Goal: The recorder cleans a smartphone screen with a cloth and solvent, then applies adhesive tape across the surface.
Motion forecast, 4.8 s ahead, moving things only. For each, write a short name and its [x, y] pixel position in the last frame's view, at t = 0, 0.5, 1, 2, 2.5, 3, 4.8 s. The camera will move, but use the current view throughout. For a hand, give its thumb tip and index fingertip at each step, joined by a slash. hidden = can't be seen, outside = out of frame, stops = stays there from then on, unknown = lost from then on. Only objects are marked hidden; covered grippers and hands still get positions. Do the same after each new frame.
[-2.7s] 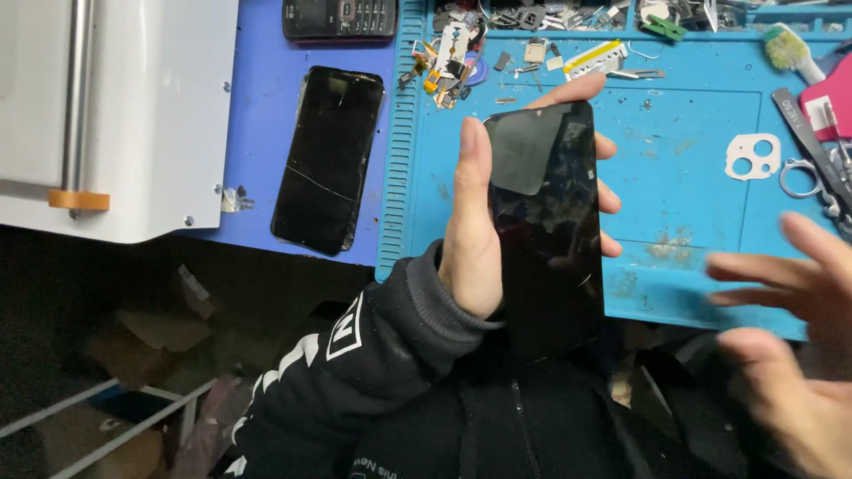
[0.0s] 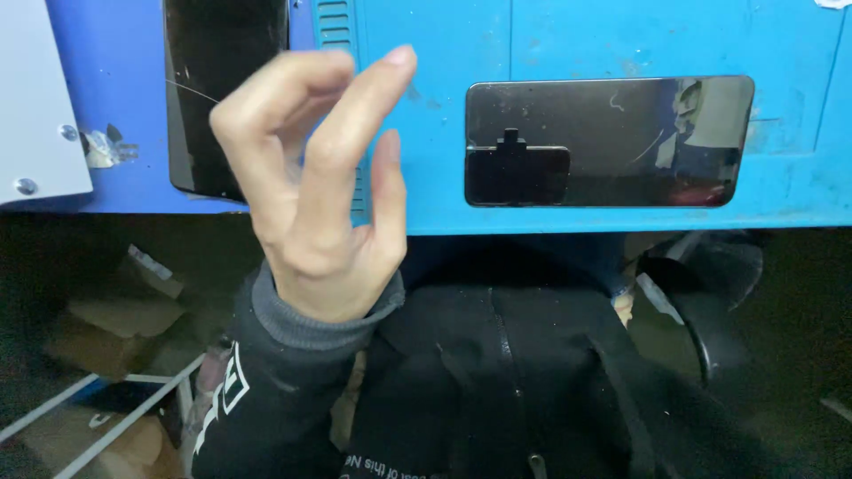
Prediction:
stained white cloth: hidden hidden [612, 346] [409, 358] [367, 395] [248, 358] [225, 301]
left hand: [389, 131]/[390, 81] [465, 347]/[486, 329] [580, 386]/[578, 330] [457, 404]/[400, 379] [366, 379]/[353, 378] [183, 347]/[226, 316] [149, 280]/[230, 247]

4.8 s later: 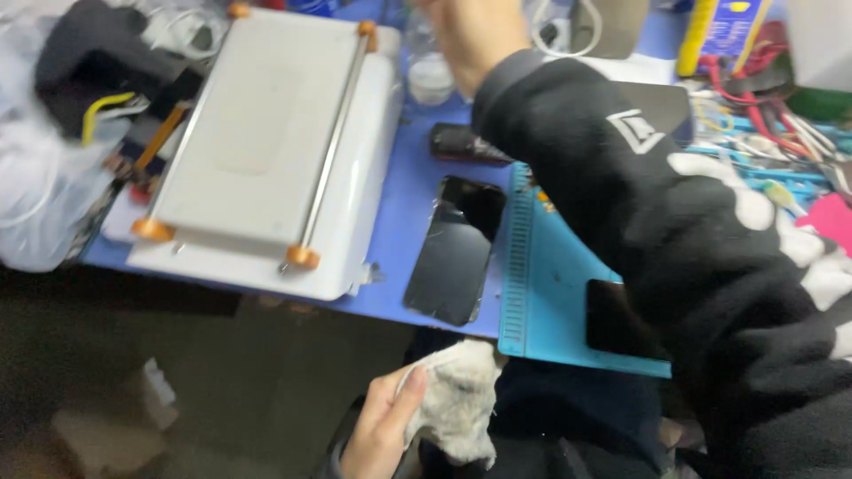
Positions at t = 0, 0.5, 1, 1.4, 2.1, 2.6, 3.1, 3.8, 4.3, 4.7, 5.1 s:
black smartphone with intact screen: [628, 322] [628, 322] [628, 322] [628, 322] [628, 322] [657, 343] [663, 344] stops
stained white cloth: [457, 399] [511, 396] [509, 408] [577, 386] outside [808, 423] [758, 365] [766, 378] [761, 380] [740, 346] [742, 357]
clear spray bottle: hidden [456, 60] [450, 68] [544, 101] hidden hidden hidden hidden hidden hidden hidden
left hand: [421, 372]/[459, 363] [479, 362]/[512, 357] [482, 381]/[511, 377] [581, 391]/[594, 387] outside [673, 367]/[672, 273] [671, 353]/[653, 272] [672, 351]/[652, 278] [669, 350]/[647, 280] stops

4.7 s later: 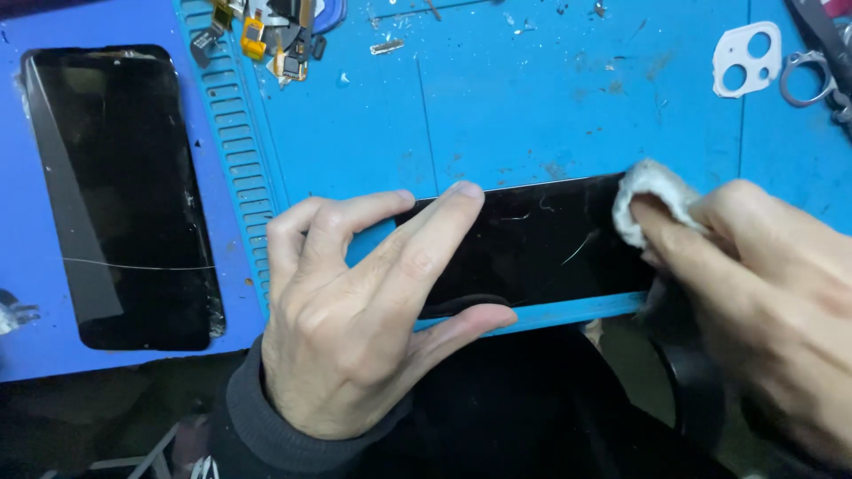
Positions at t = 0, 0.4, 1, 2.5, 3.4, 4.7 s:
black smartphone with intact screen: [535, 245] [538, 243] [521, 253] [531, 248] [511, 247] [535, 250]
stained white cloth: [655, 200] [657, 208] [579, 203] [637, 199] [584, 198] [583, 196]
left hand: [515, 315]/[467, 190] [508, 311]/[470, 191] [505, 321]/[469, 191] [487, 341]/[435, 206] [476, 353]/[399, 217] [466, 338]/[408, 226]
right hand: [692, 273]/[643, 213] [683, 292]/[632, 220] [659, 288]/[599, 205] [648, 269]/[611, 217] [595, 268]/[539, 220] [618, 221]/[551, 201]

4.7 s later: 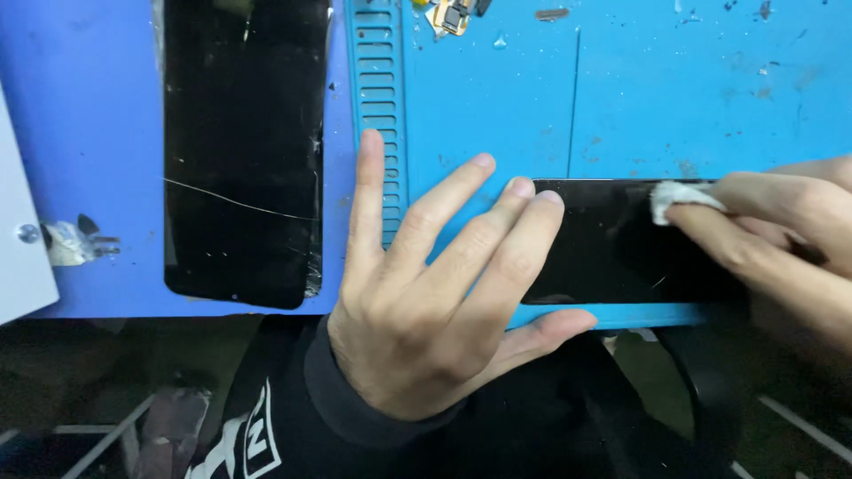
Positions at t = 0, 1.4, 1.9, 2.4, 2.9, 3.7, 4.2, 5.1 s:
black smartphone with intact screen: [646, 243] [644, 242] [653, 242] [628, 259] [607, 263] [567, 282] [552, 286] [555, 270]
stained white cloth: [686, 200] outside outside outside outside [542, 190] [533, 196] [543, 183]
left hand: [592, 319]/[541, 199] [508, 240]/[529, 194] [521, 252]/[519, 200] [574, 337]/[525, 195] [578, 347]/[515, 231] [544, 310]/[492, 283] [517, 312]/[478, 302] [503, 271]/[490, 296]
right hand: [714, 229]/[654, 201] [702, 238]/[663, 156] [701, 246]/[652, 164] [673, 268]/[621, 168] [625, 265]/[564, 178] [610, 248]/[541, 204] [619, 226]/[537, 195] [633, 229]/[547, 183]

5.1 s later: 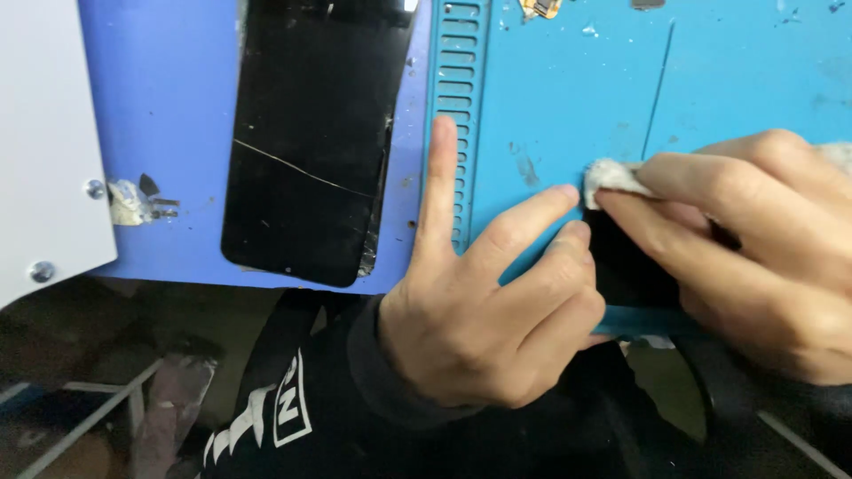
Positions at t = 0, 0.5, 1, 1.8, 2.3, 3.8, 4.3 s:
black smartphone with intact screen: [639, 270] [652, 272] [732, 259] [672, 250] [700, 269] [762, 277] [731, 277]
stained white cloth: [615, 181] [619, 185] [727, 203] outside outside [785, 210] [746, 222]
left hand: [580, 267]/[562, 291] [597, 279]/[573, 285] [602, 260]/[578, 279] [578, 249]/[561, 270] [579, 262]/[565, 275] [637, 354]/[574, 280] [615, 311]/[564, 297]
right hand: [709, 236]/[623, 181] [714, 222]/[635, 178] [758, 243]/[695, 205] [740, 247]/[711, 159] [760, 261]/[735, 184] [817, 304]/[777, 211] [792, 264]/[733, 236]

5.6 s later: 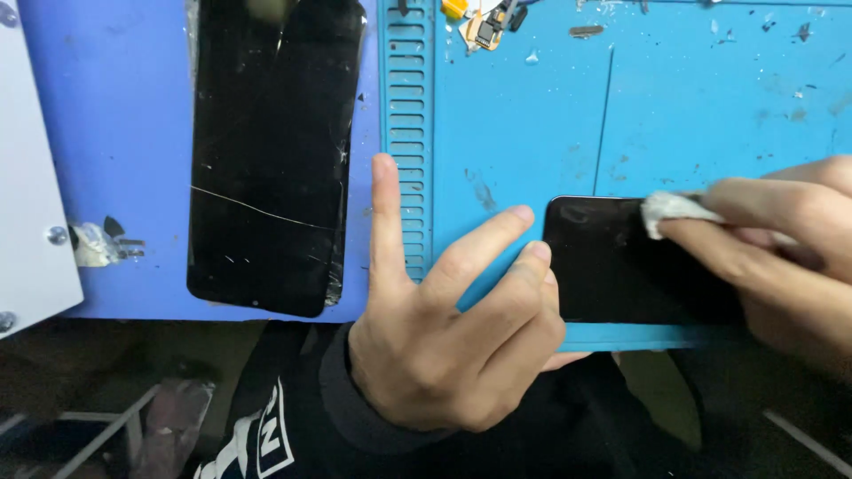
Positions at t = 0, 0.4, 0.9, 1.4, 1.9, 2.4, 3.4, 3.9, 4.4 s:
black smartphone with intact screen: [666, 263] [666, 273] [692, 267] [694, 270] [672, 267] [671, 262] [613, 304] [608, 317] [668, 305]
stained white cloth: [676, 210] [652, 212] [742, 219] [711, 217] [694, 212] [684, 207] [601, 212] [600, 245] [704, 295]
left hand: [541, 279]/[515, 308] [543, 279]/[518, 293] [571, 303]/[524, 297] [584, 319]/[528, 290] [595, 325]/[521, 301] [549, 277]/[525, 297] [565, 326]/[514, 320] [551, 361]/[500, 338] [574, 433]/[484, 382]
right hand: [710, 232]/[646, 213] [715, 263]/[649, 226] [741, 253]/[710, 212] [740, 252]/[702, 219] [744, 249]/[697, 222] [717, 264]/[673, 243] [677, 304]/[591, 220] [619, 317]/[563, 261] [628, 363]/[563, 297]

